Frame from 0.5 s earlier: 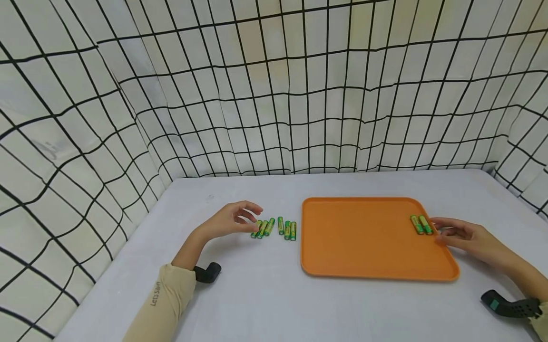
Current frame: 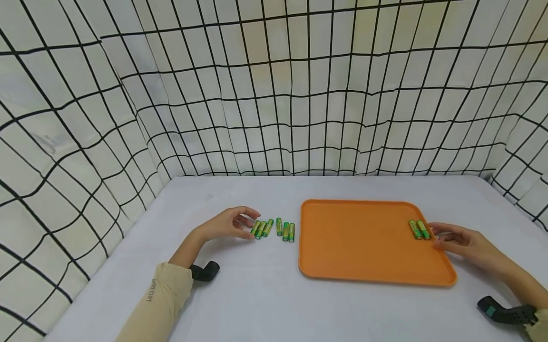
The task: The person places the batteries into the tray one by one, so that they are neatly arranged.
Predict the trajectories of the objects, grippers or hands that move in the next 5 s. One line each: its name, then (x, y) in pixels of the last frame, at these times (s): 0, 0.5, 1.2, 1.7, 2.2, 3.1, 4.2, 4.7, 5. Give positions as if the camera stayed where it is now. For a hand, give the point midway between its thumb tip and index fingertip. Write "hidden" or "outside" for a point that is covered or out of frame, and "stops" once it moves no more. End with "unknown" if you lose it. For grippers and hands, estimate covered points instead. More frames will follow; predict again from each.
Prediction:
green and yellow battery: (255, 228) (255, 228) (253, 228) (253, 226) (257, 223) (273, 214) (309, 210) (322, 210) (331, 208)
left hand: (247, 226) (247, 230) (246, 228) (246, 226) (250, 223) (266, 216) (300, 212) (312, 212) (322, 211)

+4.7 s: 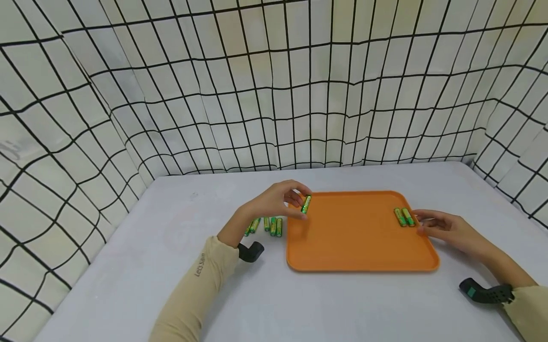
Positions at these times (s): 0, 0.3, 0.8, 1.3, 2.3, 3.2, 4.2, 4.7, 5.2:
green and yellow battery: (307, 204) (315, 203) (332, 200) (352, 201) (380, 206) (394, 213) (395, 213) stops
left hand: (298, 207) (307, 206) (323, 203) (342, 204) (371, 207) (385, 214) stops

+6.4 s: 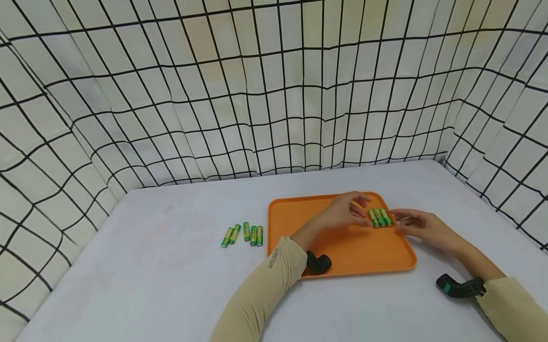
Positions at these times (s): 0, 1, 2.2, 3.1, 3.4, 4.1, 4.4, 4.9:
left hand: (360, 212) (348, 209) (317, 210) (285, 214) (272, 215) (246, 219) (236, 222) (219, 225)

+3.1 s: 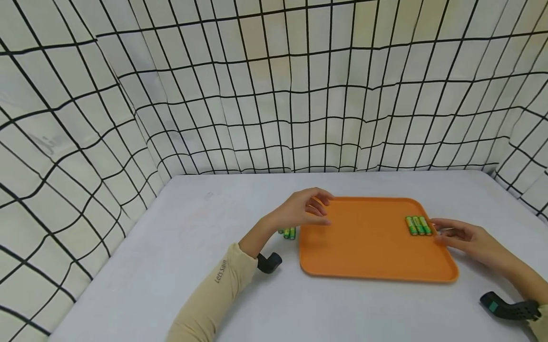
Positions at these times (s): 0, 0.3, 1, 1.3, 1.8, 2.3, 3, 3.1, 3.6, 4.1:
left hand: (321, 212) (308, 211) (282, 213) (273, 215) (256, 216) (253, 224) stops

